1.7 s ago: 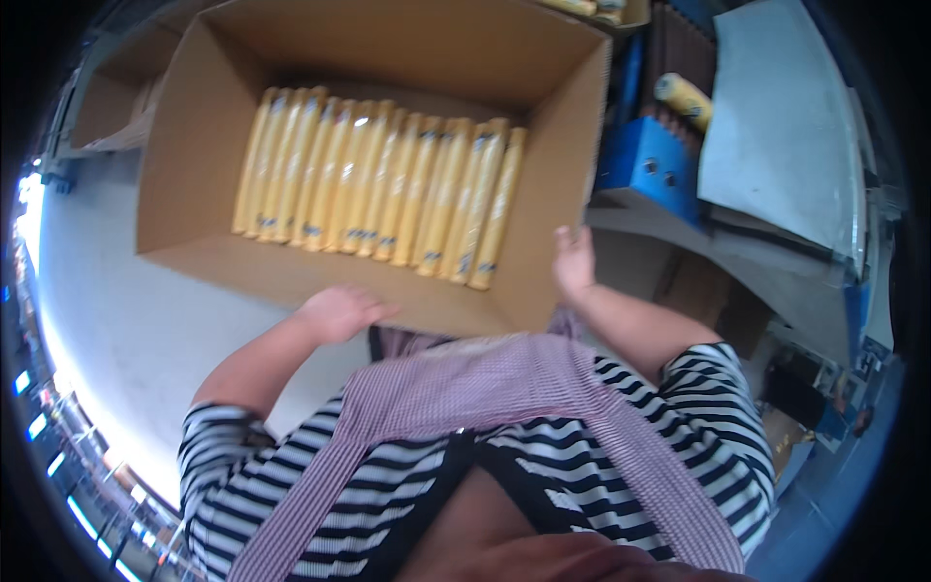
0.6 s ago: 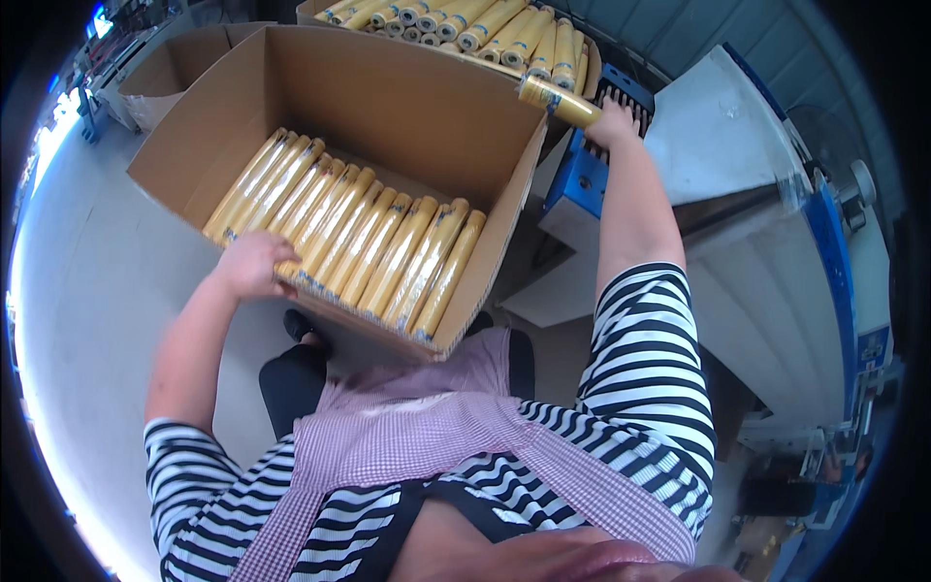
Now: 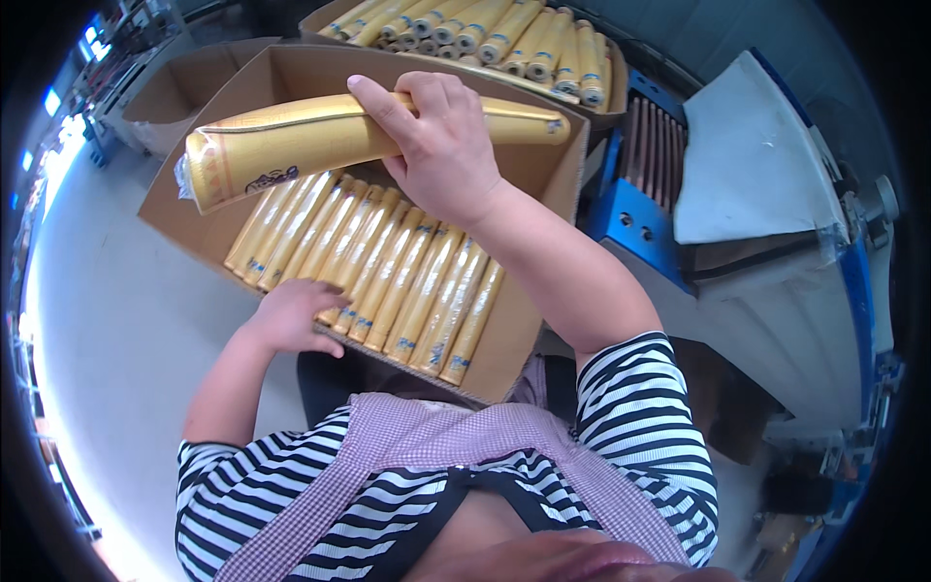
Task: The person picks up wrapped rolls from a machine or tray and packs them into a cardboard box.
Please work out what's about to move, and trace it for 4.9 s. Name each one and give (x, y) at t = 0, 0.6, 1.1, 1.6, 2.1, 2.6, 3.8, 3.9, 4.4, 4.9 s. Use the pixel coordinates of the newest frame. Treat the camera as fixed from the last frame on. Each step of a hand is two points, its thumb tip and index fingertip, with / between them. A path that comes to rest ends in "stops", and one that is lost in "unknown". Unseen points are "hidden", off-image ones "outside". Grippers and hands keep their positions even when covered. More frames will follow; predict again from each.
large open cardboard box: (371, 226) (371, 226) (371, 226) (371, 226) (371, 226) (371, 226) (385, 240) (393, 249) (418, 241) (385, 240)
yellow wrapped roll: (381, 128) (421, 230) (403, 280) (413, 277) stops
left hand: (337, 350)/(343, 299) (353, 365)/(325, 352) (340, 348)/(344, 331) (355, 326)/(349, 315) (335, 291)/(352, 277) (316, 295)/(339, 281) (244, 259)/(250, 262) (246, 267)/(256, 265) (239, 272)/(246, 268) (244, 268)/(254, 263)
right hand: (402, 132)/(368, 82) (426, 180)/(472, 172) (416, 284)/(420, 258) (402, 282)/(394, 263) (519, 219)/(517, 183) (519, 248)/(509, 235) (561, 264)/(548, 257) (562, 301)/(551, 299) (569, 319)/(569, 315) (553, 290)/(535, 266)

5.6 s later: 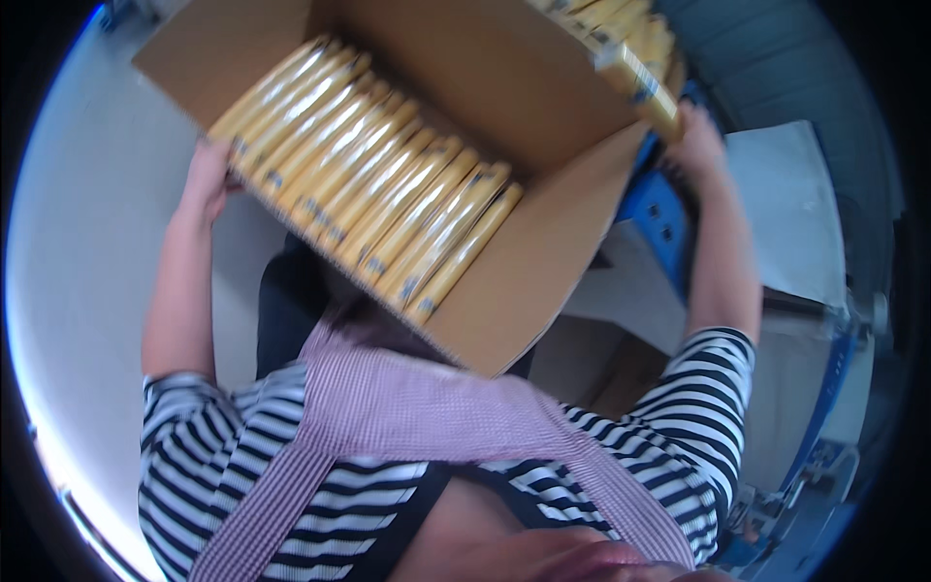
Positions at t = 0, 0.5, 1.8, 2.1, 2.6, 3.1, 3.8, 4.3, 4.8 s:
large open cardboard box: (393, 160) (343, 175) stops
yellow wrapped roll: (658, 108) (427, 123) (411, 214) (370, 180) (382, 193) (382, 178) stops
yellow wrapped roll: hidden hidden hidden hidden hidden hidden (690, 167) (679, 148) (368, 41)
left hand: (236, 139)/(240, 135) (231, 150)/(232, 142) (222, 150)/(232, 144) (223, 160)/(231, 152) (234, 168)/(236, 157) (243, 139)/(233, 127) (243, 131)/(238, 131) (237, 137)/(232, 129) (231, 138)/(221, 129)
right hand: (677, 141)/(677, 107) (420, 136)/(404, 133) (390, 235)/(388, 225) (357, 214)/(350, 201) (364, 221)/(351, 202) (401, 196)/(388, 173) (672, 165)/(692, 148) (696, 183)/(709, 156) (429, 61)/(403, 33)

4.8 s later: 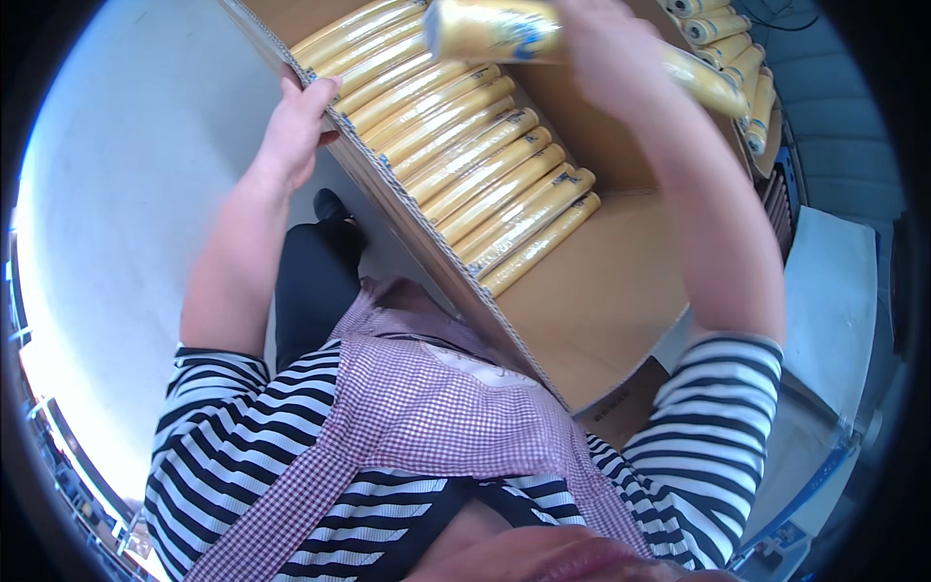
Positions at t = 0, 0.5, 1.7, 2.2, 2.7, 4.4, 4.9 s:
yellow wrapped roll: (596, 44) (443, 142) (480, 147) hidden hidden hidden hidden
yellow wrapped roll: hidden hidden hidden hidden hidden (780, 237) (764, 198)
left hand: (334, 77)/(317, 61) (344, 102)/(331, 70) (354, 76)/(332, 59) (372, 56)/(341, 50) (382, 56)/(348, 16) unknown
right hand: (592, 66)/(574, 24) (412, 177)/(398, 157) (607, 155)/(613, 118) (654, 241)/(681, 221) (652, 240)/(675, 222) unknown

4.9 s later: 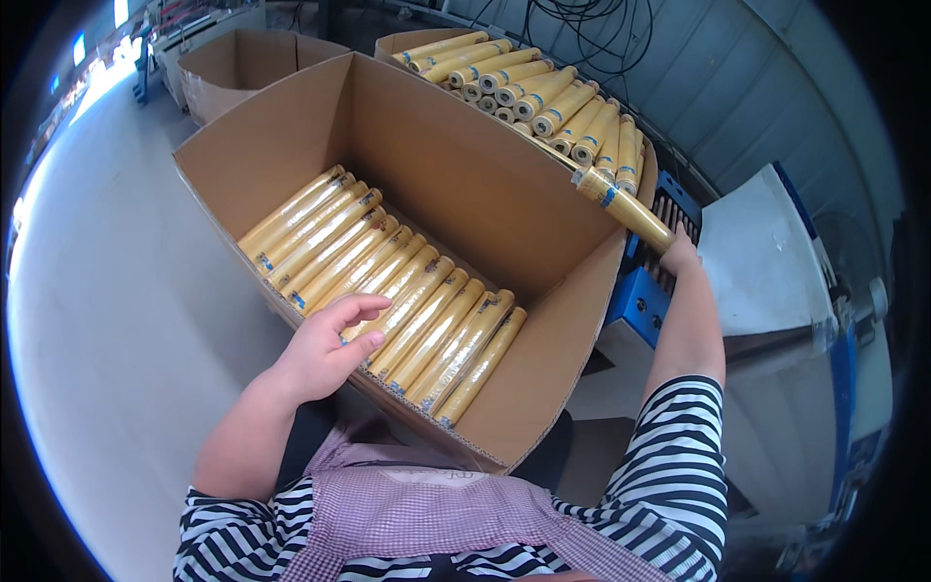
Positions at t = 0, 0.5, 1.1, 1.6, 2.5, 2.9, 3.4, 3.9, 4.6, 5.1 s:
yellow wrapped roll: (643, 221) (562, 200) (364, 221) (405, 252) (333, 262) stops
yellow wrapped roll: hidden hidden hidden hidden (606, 231) (606, 231) (680, 247) (642, 206) (364, 241) (350, 258)
left hand: (381, 336)/(388, 299) (374, 210)/(359, 192) (219, 196)/(220, 175) (307, 317)/(303, 298) (318, 329)/(325, 313) (308, 311)/(308, 300) (299, 258)/(298, 253) (307, 247)/(306, 240) (292, 284)/(293, 277) (307, 277)/(309, 269)
right hand: (669, 253)/(677, 224) (571, 231)/(573, 187) (397, 245)/(386, 200) (419, 249)/(406, 237) (316, 284)/(336, 271) (376, 269)/(380, 253) (695, 274)/(716, 240) (665, 242)/(673, 212) (386, 244)/(367, 238) (353, 284)/(333, 276)

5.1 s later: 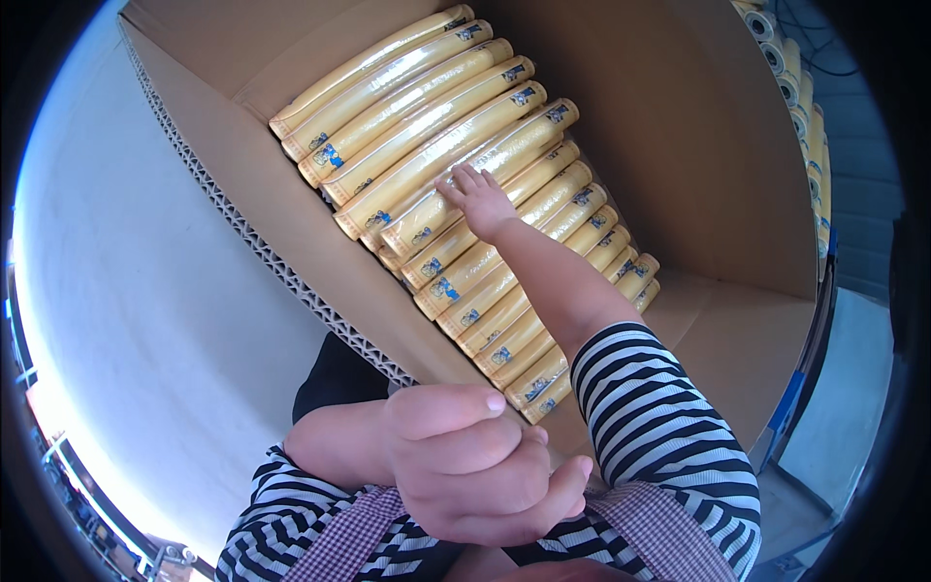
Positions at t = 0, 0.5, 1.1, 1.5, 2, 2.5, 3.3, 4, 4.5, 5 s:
yellow wrapped roll: (480, 172) (463, 183) (492, 186) stops
yellow wrapped roll: hidden hidden hidden hidden hidden hidden (824, 383) (821, 343) (786, 286) (498, 208)
left hand: (572, 483)/(578, 465) (579, 472)/(583, 459) (591, 433)/(580, 393) (590, 437)/(571, 386) (589, 437)/(564, 382) (588, 429)/(570, 386) (597, 425)/(579, 384) (590, 411)/(573, 368) (612, 438)/(594, 398) (581, 479)/(585, 457)
right hand: (467, 200)/(436, 180) (421, 216)/(404, 198) (692, 308)/(695, 268) (760, 379)/(789, 355) (752, 376)/(763, 360) (751, 375)/(759, 363) (750, 374)/(758, 363) (815, 361)/(839, 339) (781, 303)/(800, 262) (476, 231)/(463, 213)

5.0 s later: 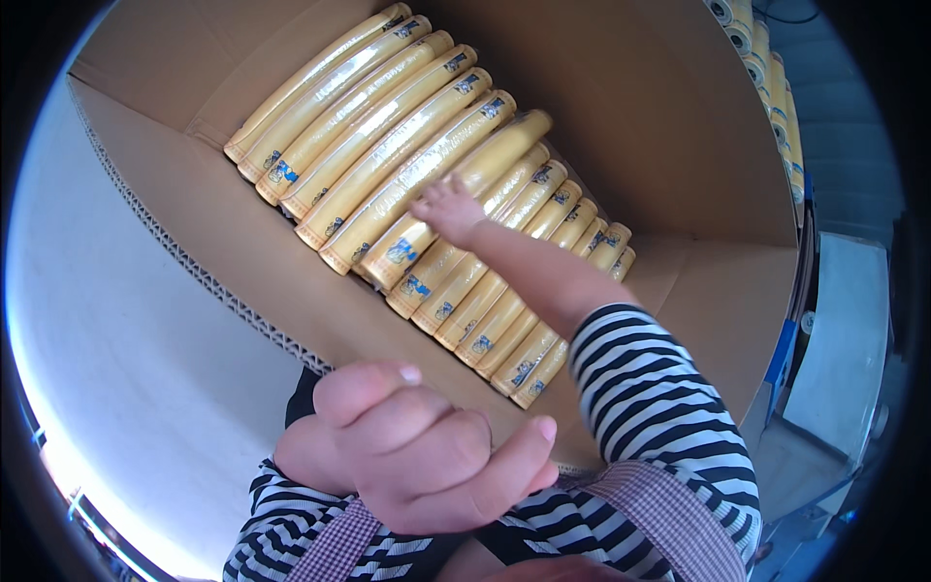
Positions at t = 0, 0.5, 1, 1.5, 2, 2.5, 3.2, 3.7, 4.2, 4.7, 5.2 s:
yellow wrapped roll: hidden (823, 308) (823, 308) (818, 261) (816, 245) (769, 573) hidden (520, 241) (481, 220) (470, 222) (543, 287)
left hand: (542, 458)/(540, 434) (556, 432)/(549, 414) (552, 489)/(526, 433) (519, 435)/(506, 386) (545, 428)/(513, 355) outside outside (514, 507)/(493, 448) (555, 481)/(527, 435) (565, 469)/(529, 419) (541, 385)/(527, 369)
right hand: (436, 224)/(421, 208) (483, 217)/(469, 204) (412, 226)/(404, 219) (804, 210)/(824, 187) (803, 268)/(820, 246) (625, 377)/(684, 361) (635, 436)/(702, 483) (479, 261)/(458, 240) (463, 240)/(445, 224) (437, 256)/(425, 243) (641, 319)/(635, 273)

